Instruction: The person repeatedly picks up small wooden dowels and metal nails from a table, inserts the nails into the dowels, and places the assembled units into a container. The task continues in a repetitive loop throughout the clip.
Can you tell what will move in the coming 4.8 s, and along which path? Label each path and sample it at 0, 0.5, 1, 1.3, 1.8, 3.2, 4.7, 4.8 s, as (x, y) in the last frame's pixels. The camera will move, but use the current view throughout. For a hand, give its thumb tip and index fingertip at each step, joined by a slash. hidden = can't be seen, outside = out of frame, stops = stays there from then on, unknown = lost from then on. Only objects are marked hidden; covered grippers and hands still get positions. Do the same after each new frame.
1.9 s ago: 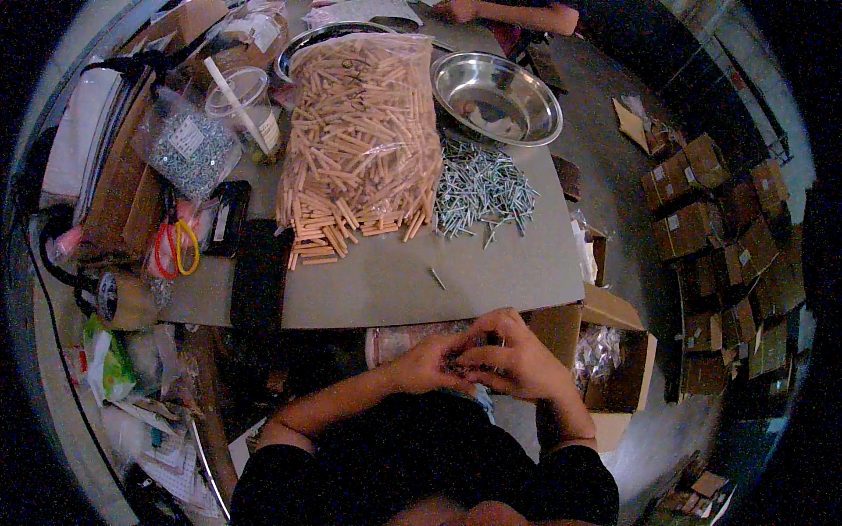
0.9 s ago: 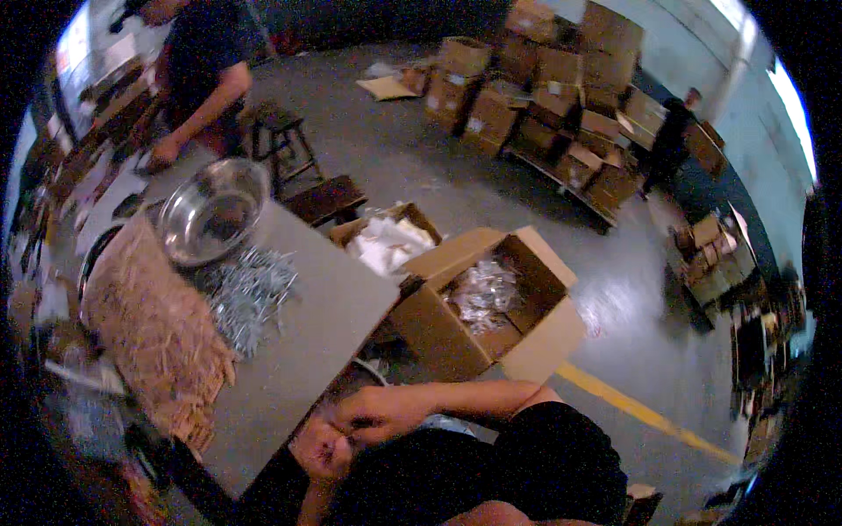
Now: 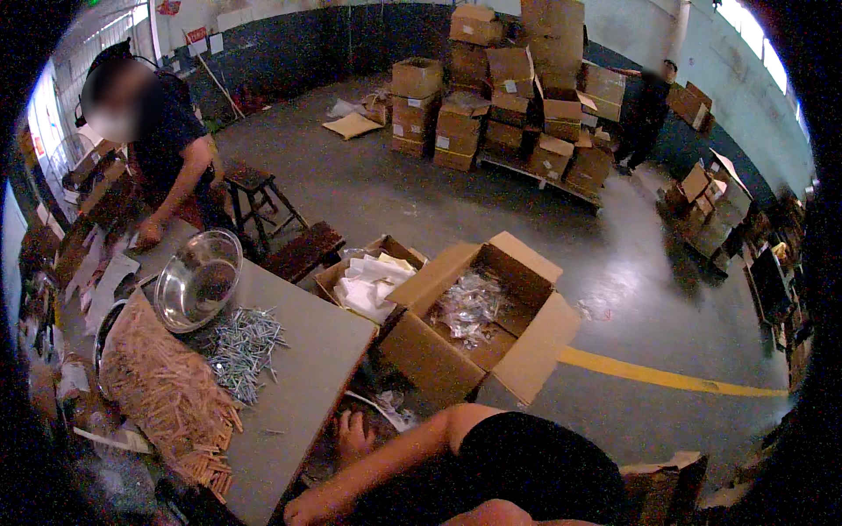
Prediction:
left hand: (369, 429)/(356, 414) (368, 418)/(354, 402) (364, 419)/(350, 405) (360, 419)/(347, 406) (352, 427)/(339, 418) (342, 449)/(338, 449) (364, 459)/(360, 460) (364, 460)/(357, 460)
right hand: outside outside outside outside outside (355, 443)/(338, 432) (271, 430)/(261, 426) (256, 430)/(245, 428)

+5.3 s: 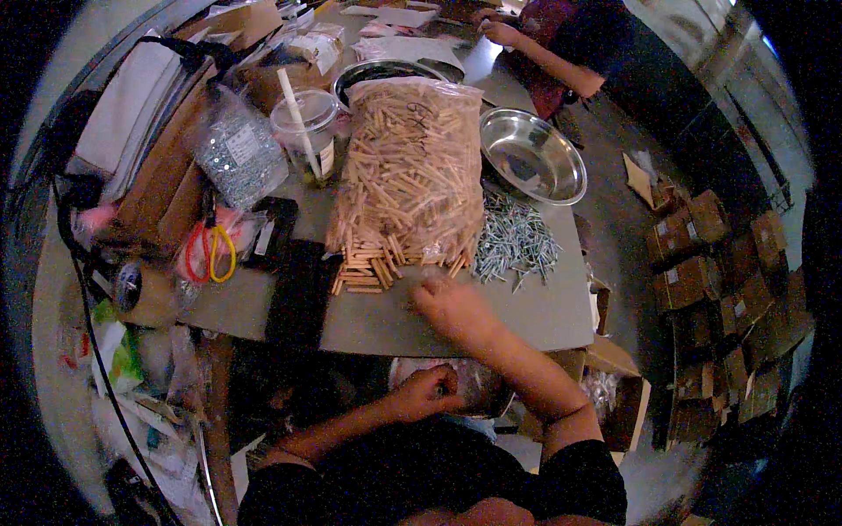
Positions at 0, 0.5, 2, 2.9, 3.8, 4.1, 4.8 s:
small clear plastic bag: (442, 388) (455, 386) (444, 384) (465, 391) (516, 390) (612, 387) hidden
small bunch of metal screws: hidden hidden (479, 312) (470, 385) hidden hidden hidden
left hand: (461, 404)/(455, 387) (465, 405)/(466, 381) (462, 397)/(456, 386) (475, 414)/(478, 393) (484, 382)/(483, 378) (453, 392)/(459, 383) (458, 383)/(459, 378)
right hand: (428, 311)/(420, 297) (458, 384)/(458, 371) (478, 321)/(492, 299) (488, 399)/(481, 382) (519, 393)/(526, 389) (606, 387)/(612, 387) (505, 306)/(508, 291)

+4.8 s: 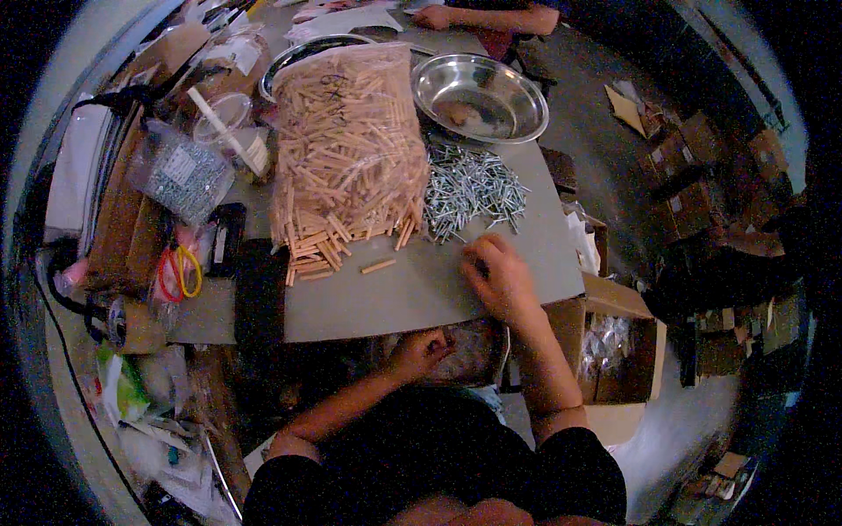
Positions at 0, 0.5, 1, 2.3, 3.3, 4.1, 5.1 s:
small clear plastic bag: (443, 346) (440, 356) (442, 360) (434, 358) (445, 355) (432, 361) (473, 356)
small bunch of metal screws: hidden (476, 262) (489, 273) (452, 291) hidden hidden hidden
left hand: (448, 351)/(449, 346) (446, 358)/(446, 354) (448, 365)/(446, 365) (448, 370)/(442, 362) (462, 371)/(460, 353) (458, 377)/(460, 343) (446, 357)/(444, 353)
right hand: (472, 265)/(471, 249) (473, 270)/(475, 247) (493, 277)/(493, 260) (469, 302)/(459, 293) (419, 302)/(400, 286) (440, 376)/(434, 362) (480, 371)/(481, 355)

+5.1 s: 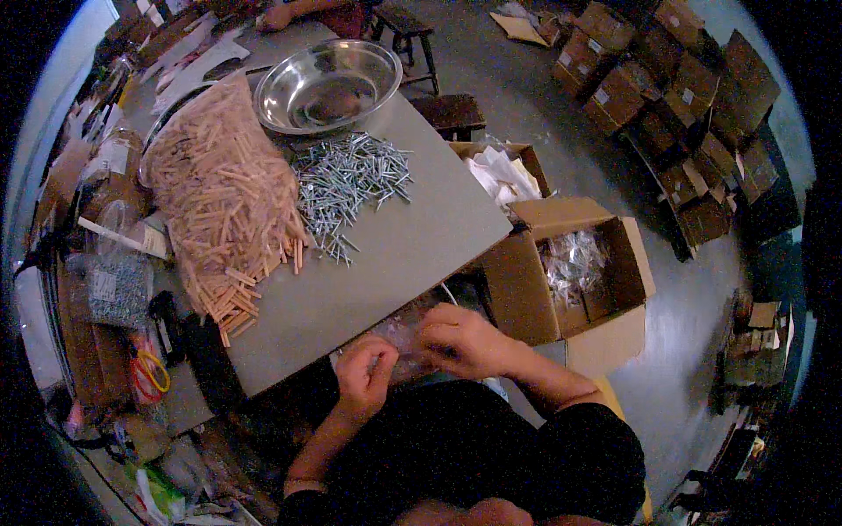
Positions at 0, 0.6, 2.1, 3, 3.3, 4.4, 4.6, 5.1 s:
small clear plastic bag: hidden hidden hidden (378, 358) (386, 362) (410, 338) (407, 334) (387, 353)
small bunch of metal screws: hidden hidden hidden hidden (357, 251) (392, 275) (391, 319) (380, 351)
left hand: (391, 354)/(389, 351) (415, 346)/(417, 334) (394, 354)/(388, 337) (403, 366)/(394, 351) (407, 366)/(394, 364) (422, 344)/(419, 340) (421, 341)/(426, 325) (414, 365)/(403, 328)
right hand: (429, 356)/(423, 341) (511, 288)/(520, 275) (346, 353)/(315, 332) (381, 357)/(374, 353) (358, 252)/(356, 235) (406, 278)/(395, 264) (405, 316)/(387, 308) (405, 359)/(391, 349)

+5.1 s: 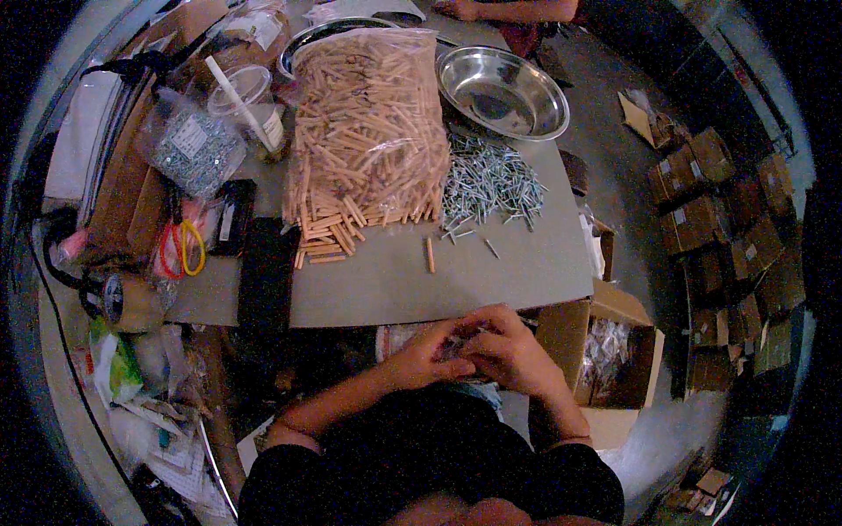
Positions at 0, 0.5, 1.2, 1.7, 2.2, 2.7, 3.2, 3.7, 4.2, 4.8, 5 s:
small clear plastic bag: hidden hidden hidden hidden (457, 352) (476, 361) (449, 361) (443, 362) (441, 355) (431, 347) (438, 352)
small bunch of metal screws: hidden hidden hidden hidden hidden hidden hidden (470, 237) (460, 255) (462, 266) (458, 271)
left hand: (471, 369)/(472, 333) (458, 351)/(456, 346) (480, 351)/(488, 338) (478, 353)/(486, 342) (446, 357)/(450, 356) (459, 371)/(450, 369) (464, 381)/(463, 366) (457, 377)/(450, 370) (458, 367)/(450, 363) (447, 363)/(443, 359) (454, 368)/(453, 363)
right hand: (471, 360)/(466, 347) (474, 359)/(479, 352) (568, 320)/(577, 314) (432, 308)/(423, 274) (478, 337)/(473, 321) (482, 346)/(501, 338) (470, 323)/(473, 313) (482, 245)/(474, 231) (472, 256)/(462, 245) (472, 270)/(469, 261) (473, 273)/(471, 265)

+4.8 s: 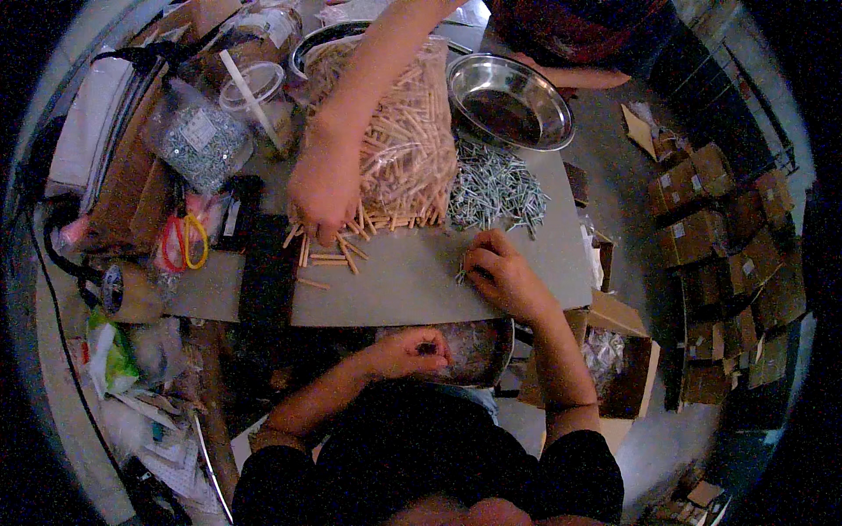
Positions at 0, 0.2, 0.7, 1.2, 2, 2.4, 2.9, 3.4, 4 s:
small clear plastic bag: (430, 350) (437, 355) (445, 351) (447, 349) (468, 345) (471, 345) (467, 354) (472, 349) (506, 354)
small bunch of metal screws: (464, 271) (460, 275) (465, 280) (463, 288) (469, 301) (472, 310) (466, 347) hidden hidden
left hand: (446, 366)/(441, 362) (452, 371)/(452, 367) (461, 365)/(456, 364) (464, 363)/(457, 362) (483, 354)/(486, 340) (484, 346)/(489, 336) (483, 372)/(486, 353) (478, 364)/(474, 340) (468, 357)/(466, 350)
right hand: (474, 275)/(471, 266) (475, 279)/(474, 270) (482, 288)/(478, 279) (477, 296)/(474, 284) (483, 303)/(476, 296) (486, 314)/(478, 308) (483, 352)/(472, 339) (487, 367)/(488, 358) (522, 359)/(529, 356)

